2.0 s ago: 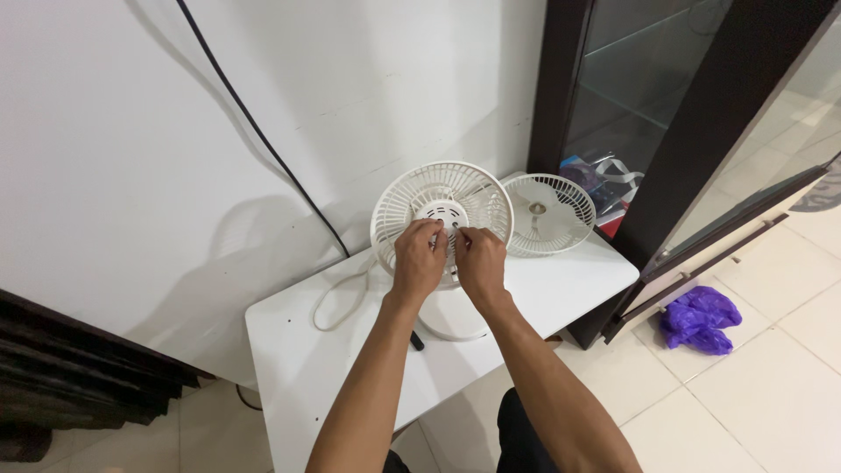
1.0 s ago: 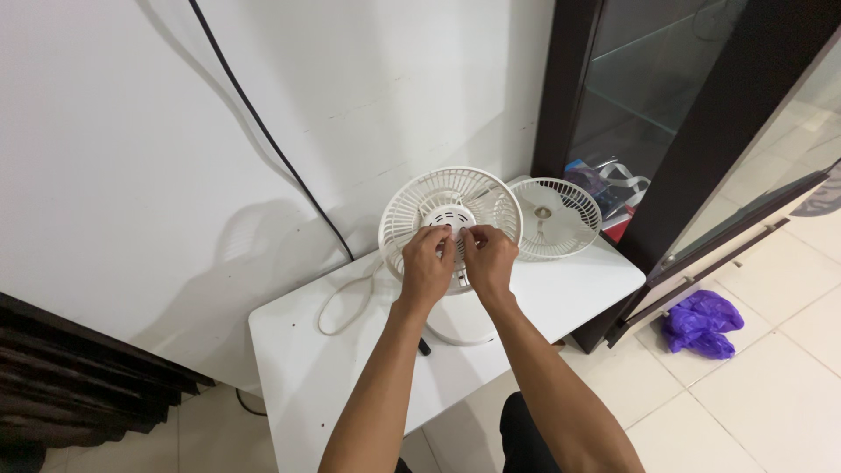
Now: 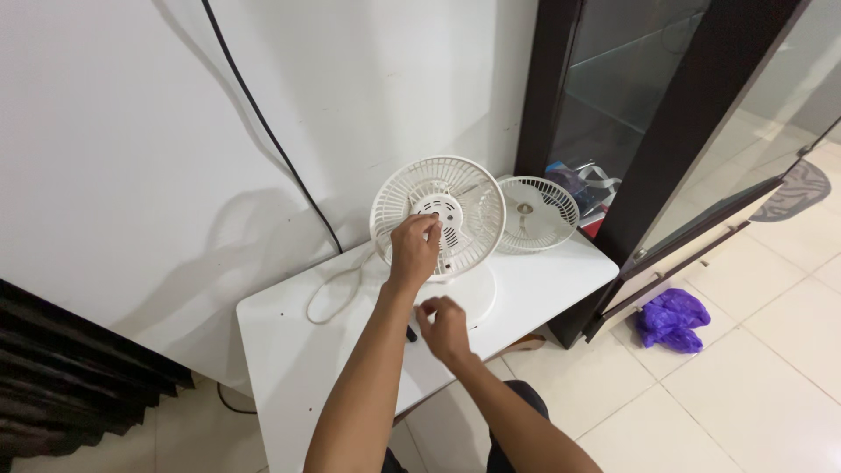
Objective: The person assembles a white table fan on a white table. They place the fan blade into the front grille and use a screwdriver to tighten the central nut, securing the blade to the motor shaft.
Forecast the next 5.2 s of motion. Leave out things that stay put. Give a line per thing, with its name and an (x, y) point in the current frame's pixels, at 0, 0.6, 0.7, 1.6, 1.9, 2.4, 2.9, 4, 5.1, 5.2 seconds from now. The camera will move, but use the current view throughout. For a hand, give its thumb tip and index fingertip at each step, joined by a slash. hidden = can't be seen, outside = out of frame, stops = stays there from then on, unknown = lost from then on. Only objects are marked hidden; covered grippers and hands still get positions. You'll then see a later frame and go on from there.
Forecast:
black-handled screwdriver: (410, 332) (410, 332) (392, 316) (384, 328) (394, 335) (461, 288) (481, 249) (468, 236) (460, 236) (459, 237)
left hand: (439, 224)/(438, 219) (365, 279)/(367, 271) (362, 298)/(362, 292) (389, 317)/(389, 317) (397, 321)/(398, 324) (410, 258)/(409, 253) (437, 218)/(437, 206) stops
right hand: (418, 309)/(423, 309) (407, 339)/(415, 322) (408, 341)/(415, 324) (409, 342)/(413, 333) (410, 352)/(412, 332) (471, 309)/(474, 295) (480, 272)/(484, 256) (464, 248)/(474, 242) stops

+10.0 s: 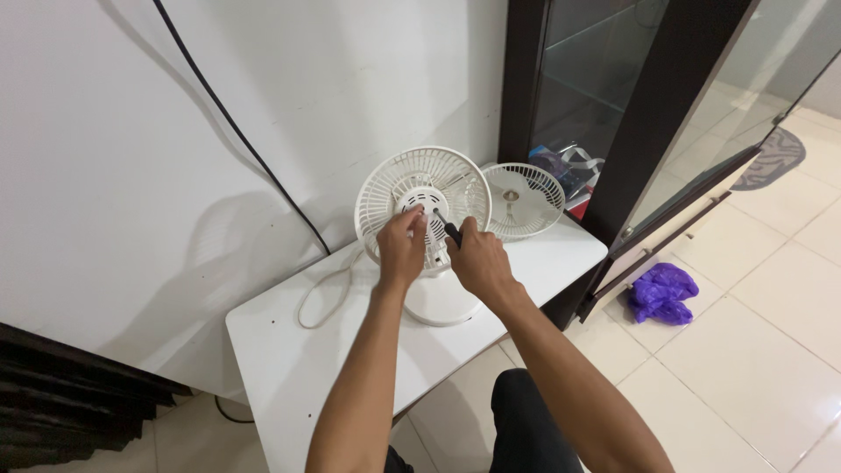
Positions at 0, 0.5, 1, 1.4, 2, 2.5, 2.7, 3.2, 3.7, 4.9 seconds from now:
left hand: (419, 216)/(417, 205) (445, 224)/(457, 226) (443, 224)/(452, 223) (443, 228)/(456, 224) stops
right hand: (447, 238)/(465, 238) (446, 223)/(466, 233) (469, 256)/(469, 236) (466, 256)/(471, 236) stops

